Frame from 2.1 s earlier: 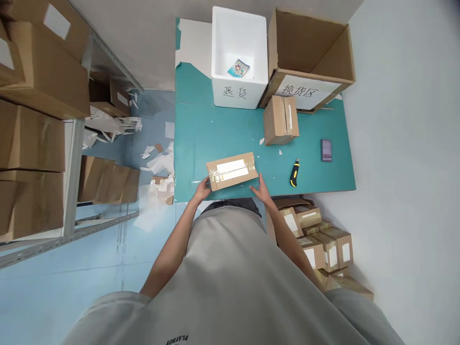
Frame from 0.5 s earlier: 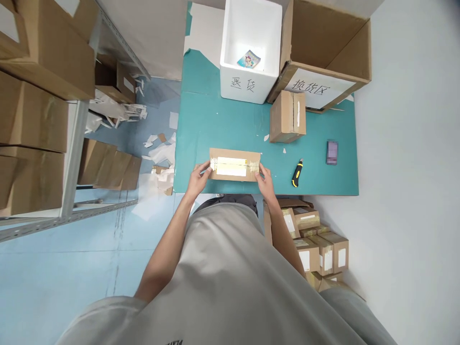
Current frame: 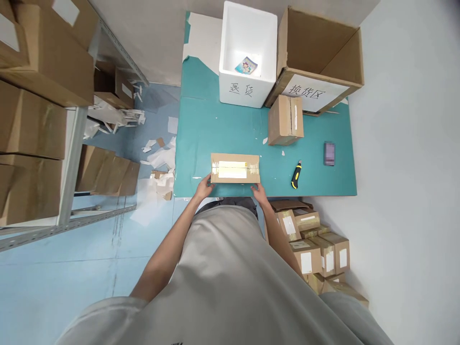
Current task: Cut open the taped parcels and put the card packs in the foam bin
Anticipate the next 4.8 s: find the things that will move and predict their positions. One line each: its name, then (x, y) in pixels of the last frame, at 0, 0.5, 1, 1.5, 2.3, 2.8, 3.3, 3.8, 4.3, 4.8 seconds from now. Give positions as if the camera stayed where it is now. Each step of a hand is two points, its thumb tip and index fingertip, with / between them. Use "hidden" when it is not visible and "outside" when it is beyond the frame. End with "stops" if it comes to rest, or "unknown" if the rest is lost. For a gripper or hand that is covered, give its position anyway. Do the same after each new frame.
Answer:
long cardboard parcel with white labels: (235, 169) (234, 168) (235, 164) (235, 175) (230, 171) (246, 169) (246, 169) (218, 166) (213, 165) (234, 164)
left hand: (216, 185)/(216, 174) (211, 173)/(213, 174) (212, 176)/(212, 174) (207, 179)/(207, 176) unknown
right hand: (250, 183)/(251, 178) (257, 177)/(253, 174) (256, 177)/(255, 177) (260, 180)/(258, 178) (253, 179)/(252, 178) (269, 179)/(264, 182) (266, 177)/(263, 177) (224, 185)/(224, 175) (206, 196)/(211, 180) (250, 179)/(251, 178)

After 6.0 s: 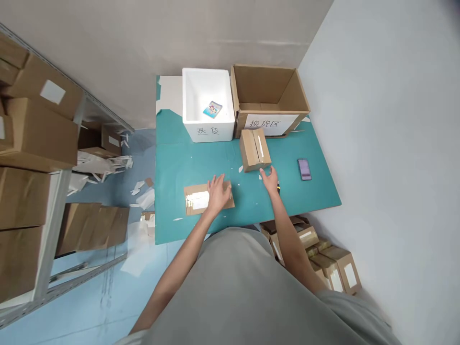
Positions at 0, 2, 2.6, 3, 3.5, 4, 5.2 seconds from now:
long cardboard parcel with white labels: (208, 197) hidden (216, 207) (216, 207) (217, 206) (221, 206) (212, 212)
yellow and black utility knife: (278, 187) (254, 203) (224, 207) (223, 204) (219, 205) (255, 195) (243, 206)
right hand: (261, 168)/(269, 166) (247, 202)/(247, 205) (211, 216)/(213, 206) (210, 213)/(212, 204) (214, 207)/(210, 204) (252, 197)/(251, 196) (239, 205)/(238, 205)

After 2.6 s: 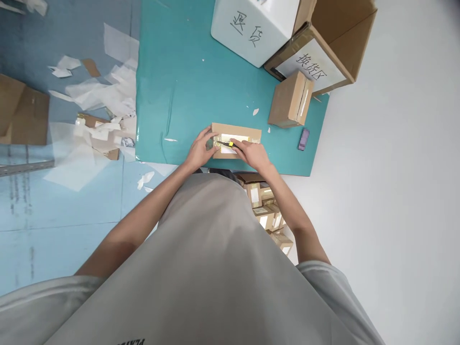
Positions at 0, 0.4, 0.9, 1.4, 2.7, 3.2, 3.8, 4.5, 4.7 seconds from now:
long cardboard parcel with white labels: (236, 142) (235, 141) (236, 141) (235, 143) (222, 145) (245, 139) (248, 136) stops
yellow and black utility knife: (234, 146) (234, 142) (227, 141) (262, 146) (242, 152) (264, 140) (241, 149) (236, 149) (235, 153)
left hand: (221, 149)/(219, 135) (220, 148)/(219, 134) (220, 147)/(217, 133) (218, 145)/(215, 133) (189, 136)/(184, 128) (226, 139)/(222, 124) (240, 122)/(238, 118) stops
right hand: (233, 149)/(231, 139) (231, 146)/(229, 137) (235, 141)/(227, 135) (273, 146)/(267, 145) (252, 149)/(246, 149) (272, 138)/(267, 133) (245, 149)/(245, 141) (240, 146)/(240, 137) (238, 151)/(239, 143)

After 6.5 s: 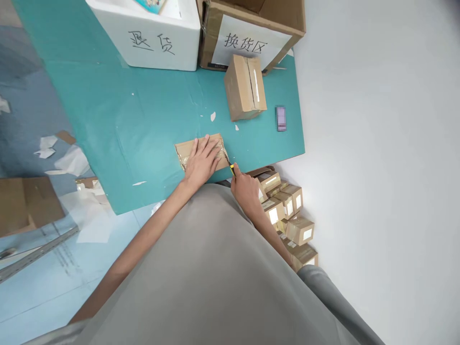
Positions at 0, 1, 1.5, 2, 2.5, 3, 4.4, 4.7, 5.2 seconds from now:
long cardboard parcel with white labels: (201, 155) (171, 167) (199, 161) (198, 162) (198, 163) (205, 162) (245, 141) (249, 136) (253, 139)
yellow and black utility knife: (232, 168) (212, 162) (230, 147) (188, 163) (192, 163) (236, 152) (269, 126) (269, 125) (253, 156)
left hand: (220, 158)/(224, 147) (161, 183)/(142, 163) (182, 172)/(176, 162) (182, 175)/(176, 161) (181, 175)/(177, 163) (185, 172)/(179, 160) (232, 153)/(221, 140) (234, 136)/(228, 128) (241, 143)/(233, 138)
right hand: (235, 178)/(236, 164) (206, 154)/(207, 156) (227, 153)/(226, 148) (187, 167)/(185, 158) (192, 166)/(190, 160) (239, 153)/(237, 152) (264, 130)/(264, 133) (265, 127)/(264, 128) (259, 161)/(251, 153)

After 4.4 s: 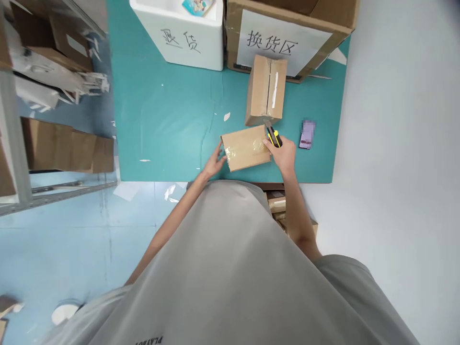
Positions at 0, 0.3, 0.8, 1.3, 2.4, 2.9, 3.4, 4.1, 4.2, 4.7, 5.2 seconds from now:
long cardboard parcel with white labels: (246, 148) (246, 143) (249, 147) (247, 149) (247, 149) (252, 140) (249, 151) (238, 154) (237, 154) (233, 156) (233, 156)
yellow and black utility knife: (274, 137) (273, 135) (240, 166) (238, 170) (236, 171) (262, 164) (276, 157) (257, 163) (257, 163) (265, 165) (261, 165)
left hand: (229, 157)/(224, 142) (225, 138)/(225, 129) (232, 148)/(229, 141) (233, 147)/(230, 143) (231, 148)/(231, 142) (233, 159)/(226, 136) (237, 166)/(226, 137) (218, 158)/(217, 138) (217, 159)/(215, 138) (243, 169)/(245, 147) (250, 170)/(254, 152)
right hand: (265, 140)/(268, 144) (266, 136)/(269, 138) (245, 173)/(243, 161) (243, 174)/(244, 163) (243, 179)/(245, 172) (261, 167)/(259, 159) (273, 160)/(276, 156) (257, 167)/(261, 161) (257, 167)/(261, 160) (261, 168)/(264, 161) (260, 171)/(264, 161)

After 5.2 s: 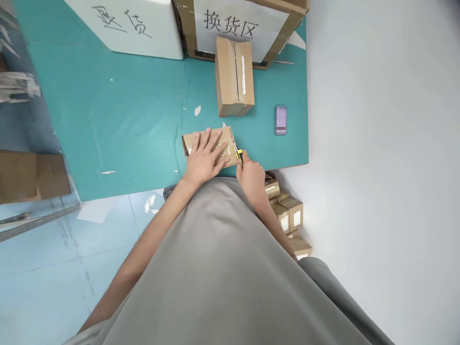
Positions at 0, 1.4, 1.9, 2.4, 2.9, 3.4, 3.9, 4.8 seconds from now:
long cardboard parcel with white labels: (210, 149) (184, 156) (198, 152) (198, 147) (197, 150) stops
crumpled white packing paper: hidden hidden (192, 151) (192, 151) (192, 151) (195, 148) (196, 134) (130, 152)
left hand: (230, 162)/(232, 143) (144, 168)/(141, 156) (173, 175)/(179, 166) (188, 173)/(190, 151) (172, 171)/(159, 152) (197, 152)/(200, 145) (196, 133)/(193, 132) (142, 157)/(139, 143)
right hand: (241, 162)/(243, 151) (214, 146)/(212, 150) (221, 151)/(223, 133) (207, 145)/(221, 121) (233, 147)/(236, 140) (232, 144)/(235, 136) (200, 155)/(202, 127) (151, 167)/(138, 140)

